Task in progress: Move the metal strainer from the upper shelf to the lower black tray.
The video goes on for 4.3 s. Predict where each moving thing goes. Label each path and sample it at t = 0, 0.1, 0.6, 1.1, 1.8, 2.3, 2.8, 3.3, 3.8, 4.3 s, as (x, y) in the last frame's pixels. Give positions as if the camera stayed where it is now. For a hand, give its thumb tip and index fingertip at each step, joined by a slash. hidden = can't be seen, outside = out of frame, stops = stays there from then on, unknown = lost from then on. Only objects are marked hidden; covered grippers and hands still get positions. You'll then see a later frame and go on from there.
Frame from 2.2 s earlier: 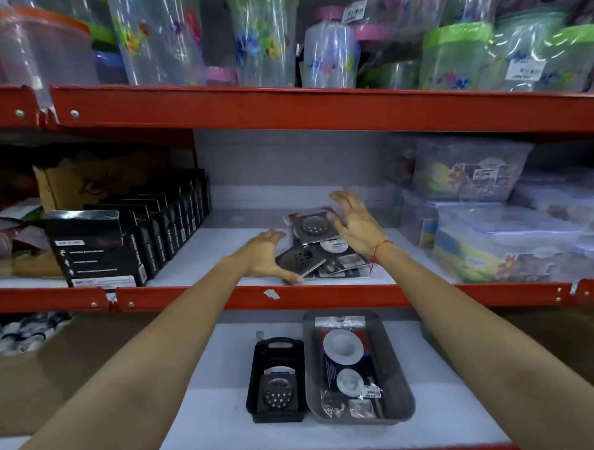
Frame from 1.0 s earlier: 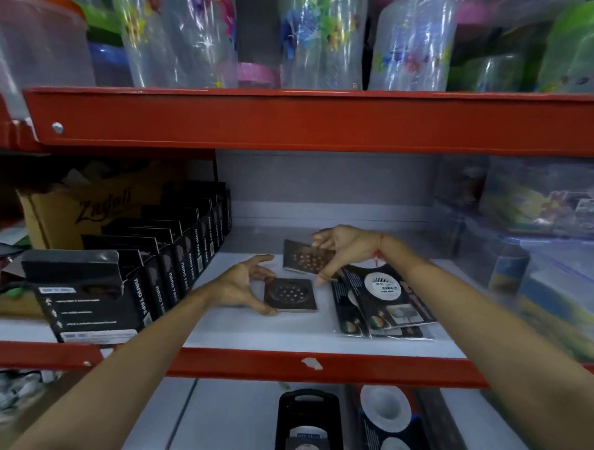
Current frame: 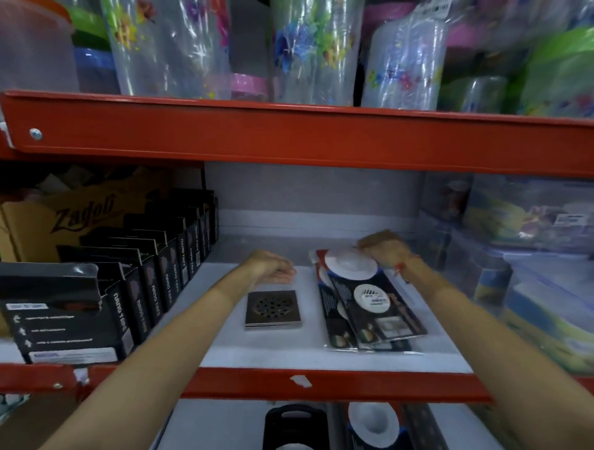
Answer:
square metal strainer: (273, 308) (273, 308) (273, 308) (273, 308) (273, 308) (271, 311) (271, 309) (278, 329) outside outside
wrapped white filter packet: (369, 295) (369, 295) (351, 297) (362, 300) (393, 304) stops
wrapped white filter packet: (338, 320) (338, 320) (353, 346) hidden hidden hidden hidden hidden hidden hidden
left hand: (291, 270)/(289, 270) (306, 273)/(306, 275) (324, 285)/(318, 282) (333, 285)/(324, 283) (322, 278)/(320, 290) (232, 349)/(231, 313) (225, 346)/(226, 317) (221, 347)/(223, 320) (220, 348)/(219, 325) (218, 348)/(228, 316)
right hand: (369, 252)/(367, 246) (407, 272)/(408, 267) (400, 290)/(394, 287) (403, 290)/(404, 291) (404, 274)/(410, 278) (283, 322)/(283, 292) (280, 316)/(288, 282) (278, 361)/(280, 298) outside/(278, 431) outside/(296, 444)

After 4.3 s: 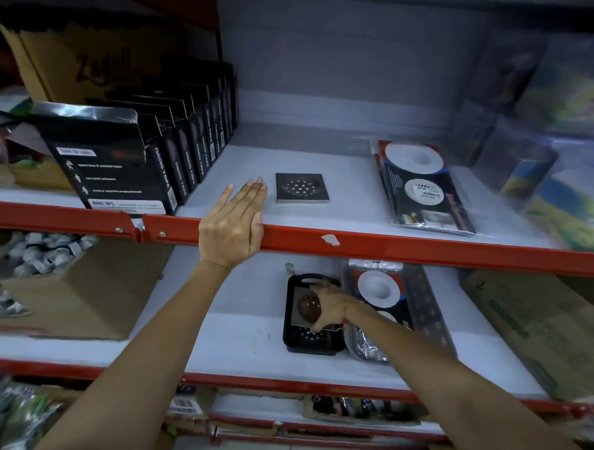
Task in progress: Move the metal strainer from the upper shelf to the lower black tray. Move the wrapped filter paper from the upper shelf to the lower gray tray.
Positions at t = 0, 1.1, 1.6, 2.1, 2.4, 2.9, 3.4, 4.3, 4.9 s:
square metal strainer: (310, 308) (312, 323) (312, 323) (312, 323) (312, 323) (312, 323) (312, 323) hidden hidden
square metal strainer: (302, 187) (302, 187) (302, 186) (304, 188) (319, 201) (330, 306) (317, 300) (309, 310) (313, 309)
left hand: (256, 206)/(263, 182) (255, 205)/(262, 184) (253, 206)/(261, 183) (253, 206)/(261, 181) (255, 206)/(260, 182) (256, 208)/(256, 192) (255, 207)/(261, 183) (255, 208)/(262, 183) (306, 164)/(312, 179)
right hand: (313, 332)/(314, 298) (310, 286)/(304, 272) (302, 197)/(296, 167) (314, 198)/(317, 185) (321, 225)/(312, 178) (336, 343)/(316, 276) (331, 303)/(339, 300) (308, 326)/(307, 282) (395, 221)/(390, 199)

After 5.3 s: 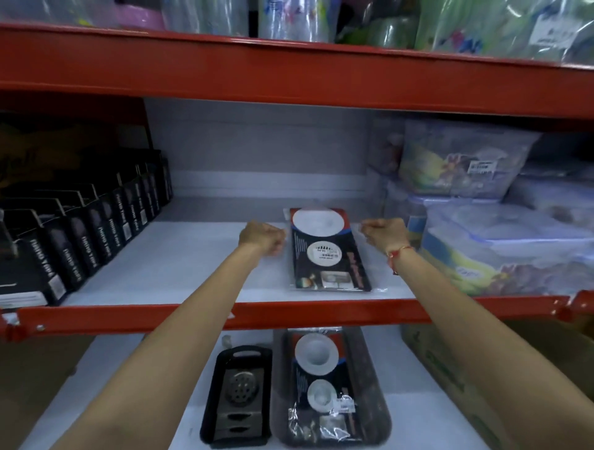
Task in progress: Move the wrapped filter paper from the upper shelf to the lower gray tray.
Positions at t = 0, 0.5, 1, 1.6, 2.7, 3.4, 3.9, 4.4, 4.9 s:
wrapped white filter packet: (324, 250) (325, 247) (340, 330) outside (322, 408) (325, 437) stops
wrapped white filter packet: hidden hidden (327, 263) (327, 263) (327, 263) (327, 263) (326, 254) (329, 250) (352, 318)
left hand: (288, 232)/(283, 239) (294, 237)/(292, 235) (293, 307)/(292, 288) outside/(289, 427) (285, 394)/(288, 396) (316, 336)/(325, 339) (286, 242)/(283, 240) (291, 252)/(292, 247) (302, 303)/(302, 289)
right hand: (362, 230)/(360, 233) (357, 235)/(357, 232) (379, 307)/(375, 291) (396, 443)/(389, 419) (368, 396)/(360, 389) (349, 331)/(341, 317) (352, 234)/(351, 234) (356, 248)/(361, 243) (391, 312)/(379, 287)

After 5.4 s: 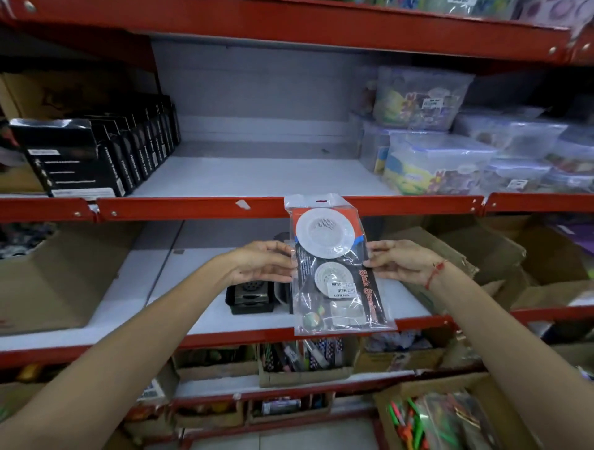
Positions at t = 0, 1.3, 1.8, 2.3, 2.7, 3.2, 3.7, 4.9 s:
square metal strainer: (251, 289) (251, 289) (251, 289) (252, 289) (253, 295) (254, 304) (248, 304) (248, 304)
wrapped white filter packet: (334, 268) (322, 281) (319, 270) (315, 265) (315, 265) (315, 265) (315, 265) (312, 276)
left hand: (297, 266)/(297, 255) (296, 283)/(296, 278) (290, 270)/(290, 270) (239, 298)/(246, 277) (236, 298)/(237, 295) (236, 310)/(233, 305) (271, 290)/(272, 263) (281, 287)/(296, 274)
right hand: (365, 268)/(360, 249) (347, 285)/(344, 275) (344, 274)/(345, 269) (263, 283)/(261, 273) (266, 282)/(269, 290) (276, 309)/(272, 304) (275, 280)/(278, 255) (317, 292)/(315, 290)

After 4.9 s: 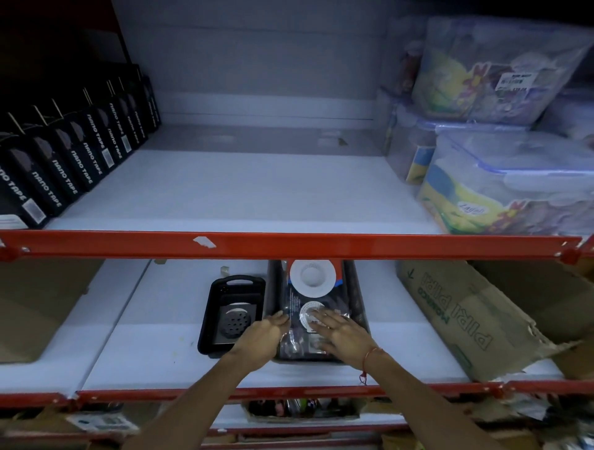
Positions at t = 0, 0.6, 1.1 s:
small black tray: (233, 315) (233, 323) (229, 344)
gray plastic tray: (316, 311) (316, 309) (317, 334)
left hand: (268, 331)/(291, 311) (225, 365)/(235, 352) (222, 402)/(235, 369)
right hand: (315, 344)/(315, 333) (301, 366)/(294, 355) (327, 402)/(299, 379)

